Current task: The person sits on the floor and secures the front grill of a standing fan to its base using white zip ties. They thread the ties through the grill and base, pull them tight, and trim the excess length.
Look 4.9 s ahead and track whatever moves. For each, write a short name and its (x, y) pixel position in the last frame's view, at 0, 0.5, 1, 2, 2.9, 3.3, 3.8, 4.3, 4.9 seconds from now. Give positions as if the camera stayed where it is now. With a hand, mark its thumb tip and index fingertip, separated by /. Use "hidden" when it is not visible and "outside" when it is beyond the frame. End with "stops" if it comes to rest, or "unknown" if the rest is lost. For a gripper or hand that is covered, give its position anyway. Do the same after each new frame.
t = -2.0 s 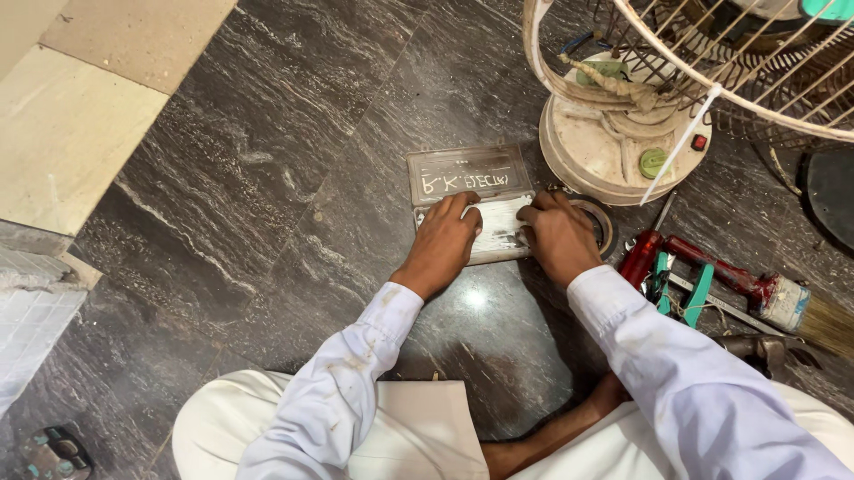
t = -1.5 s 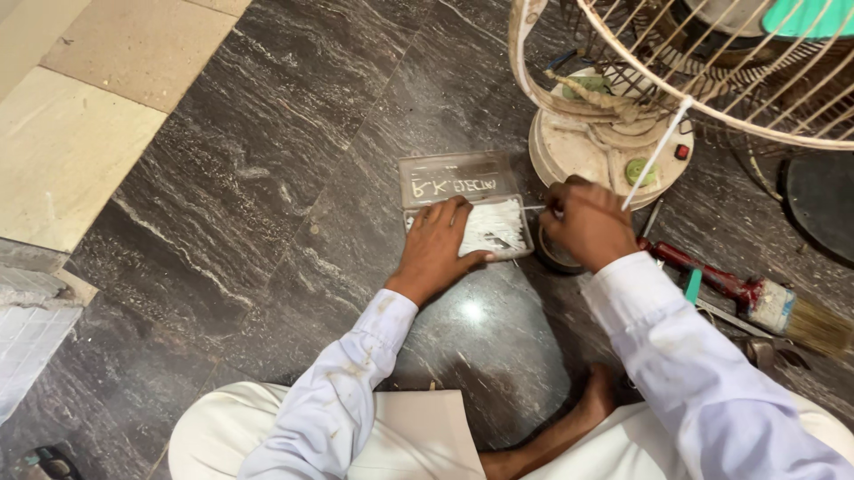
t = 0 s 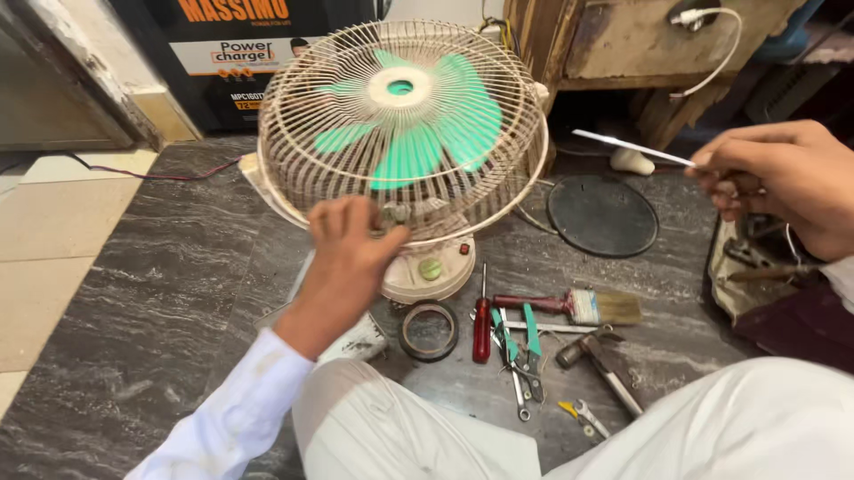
table fan with green blades: (404, 149) (383, 155) (382, 153) (385, 158) stops
white zip tie: (636, 149) (530, 196) (491, 244) (499, 243) (479, 251) (477, 244) (476, 235) (474, 225) (487, 234)
left hand: (387, 252)/(400, 239) (343, 264)/(330, 255) (472, 222)/(465, 225) (470, 245)/(479, 225) (477, 204)/(478, 188) (489, 214)/(495, 199) (499, 196)/(493, 190) (494, 178)/(481, 172) (508, 206)/(498, 201)
right hand: (711, 164)/(698, 174) (557, 226)/(548, 231) (513, 266)/(503, 269) (515, 266)/(504, 270) (484, 252)/(474, 257) (489, 245)/(479, 248) (476, 245)/(468, 244) (471, 235)/(461, 242) (485, 240)/(473, 244)

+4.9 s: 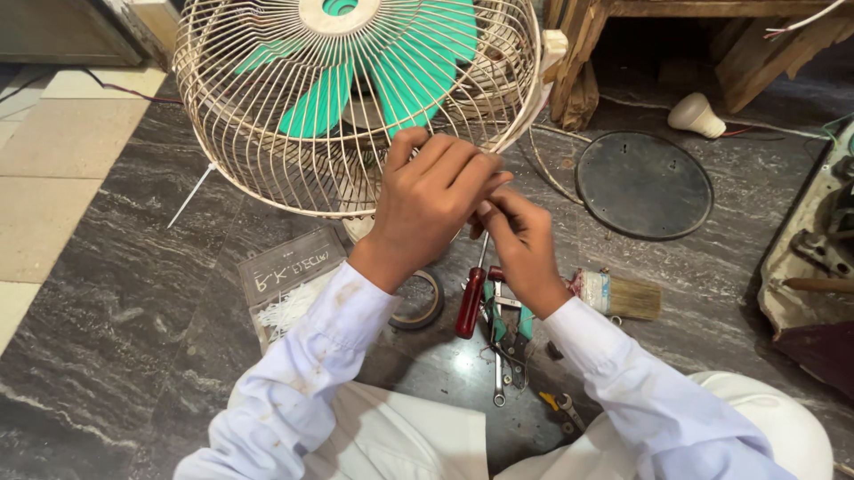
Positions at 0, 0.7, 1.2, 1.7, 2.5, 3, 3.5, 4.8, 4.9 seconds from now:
white zip tie: (480, 203) (503, 195) (520, 188) (512, 185) (514, 180) (514, 177) (516, 174) (509, 194) (506, 192)
left hand: (504, 174)/(490, 166) (496, 189)/(505, 171) (502, 198)/(502, 169) (495, 191)/(496, 171) (500, 186)/(500, 171) (504, 183)/(502, 171) (506, 192)/(509, 166) (476, 176)/(474, 163) (475, 178)/(473, 168)
right hand: (483, 208)/(470, 210) (509, 201)/(510, 178) (513, 195)/(522, 178) (511, 193)/(518, 179) (514, 188)/(519, 175) (514, 187)/(520, 172) (516, 181)/(520, 170) (542, 190)/(513, 195) (527, 192)/(501, 199)

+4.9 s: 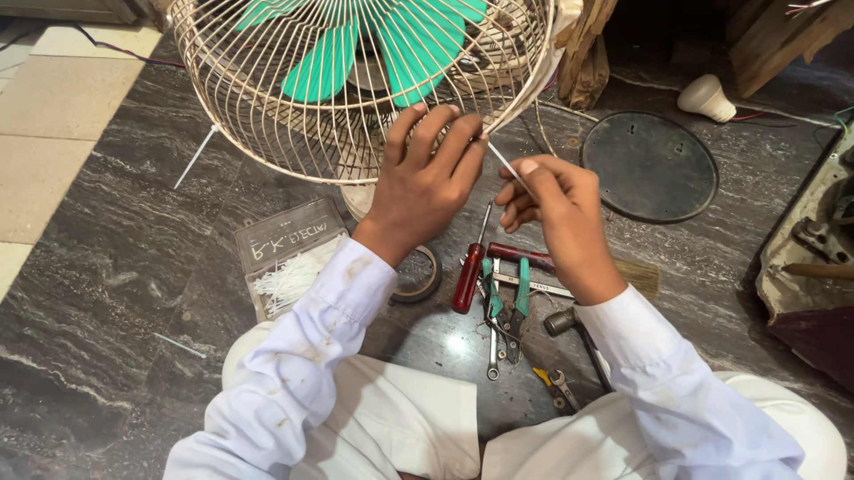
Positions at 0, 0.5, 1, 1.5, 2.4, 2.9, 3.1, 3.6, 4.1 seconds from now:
table fan with green blades: (364, 73) (369, 74) (368, 71) (368, 84) (369, 92) (375, 116) stops
white zip tie: (508, 167) (504, 176) (499, 166) (493, 160) (491, 173) (490, 175) (488, 172) (481, 167) (481, 168)
left hand: (478, 150)/(476, 139) (484, 152)/(478, 150) (472, 154)/(477, 141) (488, 158)/(479, 148) (454, 185)/(477, 151) (394, 189)/(373, 189) (192, 245)/(176, 259) (214, 337)/(190, 354) (187, 333)/(167, 355)
right hand: (530, 166)/(503, 173) (511, 187)/(508, 206) (513, 173)/(490, 179) (504, 157)/(487, 162) (491, 174)/(483, 190) (497, 178)/(485, 188) (503, 176)/(489, 186) (506, 170)/(489, 185) (516, 165)/(498, 186)

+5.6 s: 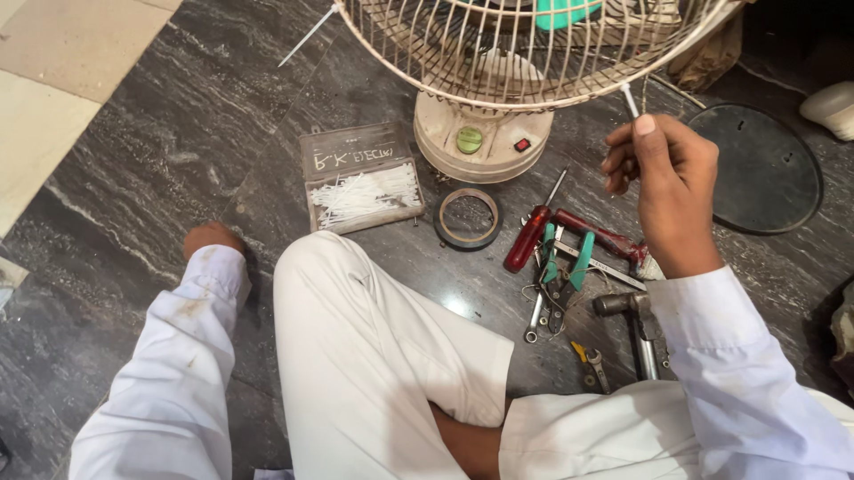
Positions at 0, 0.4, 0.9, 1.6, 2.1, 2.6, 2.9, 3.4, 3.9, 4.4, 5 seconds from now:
table fan with green blades: (507, 43) (507, 43) (507, 43) outside outside outside (531, 6) outside outside outside outside
white zip tie: (632, 107) (296, 21) stops
white zip tie: hidden (357, 121) (613, 119) (707, 70) (792, 29) (680, 135) (635, 168) (616, 154) (591, 136) (577, 126) (577, 111)
left hand: (225, 226)/(214, 226) (369, 184)/(364, 189) (607, 164)/(601, 166) (505, 117)/(470, 102) (347, 91)/(352, 80) (362, 95)/(430, 77) (387, 96)/(441, 82) (596, 183)/(563, 132) (471, 128)/(442, 93) (520, 98)/(525, 39) (527, 73)/(551, 27)
right hand: (644, 115)/(613, 141) (553, 159)/(554, 148) (607, 133)/(596, 124) (699, 72)/(692, 75) (782, 30)/(771, 36) (669, 115)/(643, 95) (631, 164)/(618, 149) (637, 138)/(623, 130) (581, 135)/(569, 137) (568, 126)/(552, 126) (555, 109)/(541, 111)

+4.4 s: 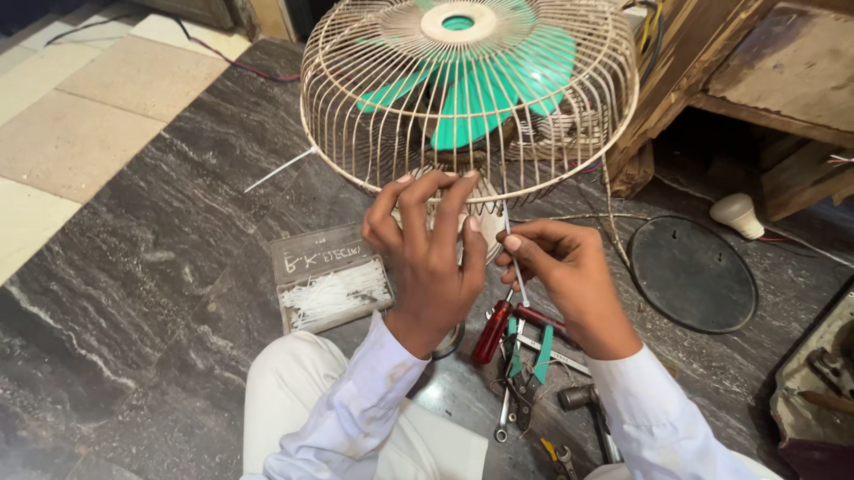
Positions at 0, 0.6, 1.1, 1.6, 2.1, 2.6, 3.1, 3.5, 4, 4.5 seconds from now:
white zip tie: (514, 253) (506, 242) (495, 209) (492, 209) (494, 208) (488, 211) stops
left hand: (468, 225)/(469, 183) (473, 203)/(488, 173) (490, 209)/(484, 176) (488, 195)/(482, 182) (491, 194)/(483, 181) (485, 192)/(474, 169) (472, 201)/(469, 171) (482, 214)/(472, 172) (485, 218)/(469, 152) (484, 185)/(478, 180)
right hand: (512, 241)/(500, 239) (500, 227)/(490, 227) (498, 218)/(489, 217) (493, 216)/(487, 215) (495, 214)/(493, 208) (486, 215)/(483, 209) (482, 220)/(482, 208) (488, 221)/(485, 222) stops

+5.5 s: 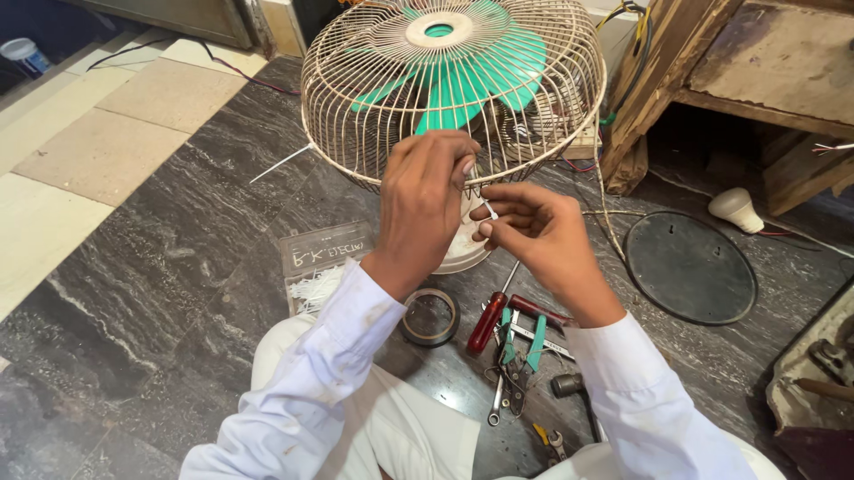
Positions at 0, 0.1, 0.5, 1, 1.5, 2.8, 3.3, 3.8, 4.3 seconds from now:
left hand: (470, 160)/(469, 153) (478, 164)/(472, 160) (467, 152)/(459, 147) (469, 160)/(462, 157) (482, 179)/(474, 173) (479, 195)/(487, 179) (475, 196)/(483, 183) (469, 200)/(484, 183) (482, 194)/(493, 176)
right hand: (490, 223)/(485, 192) (488, 221)/(482, 193) (504, 206)/(504, 196) (489, 214)/(492, 198) (491, 199)/(490, 185) (490, 203)/(532, 185) (487, 204)/(528, 180) (482, 199)/(495, 191) (499, 193)/(502, 188)

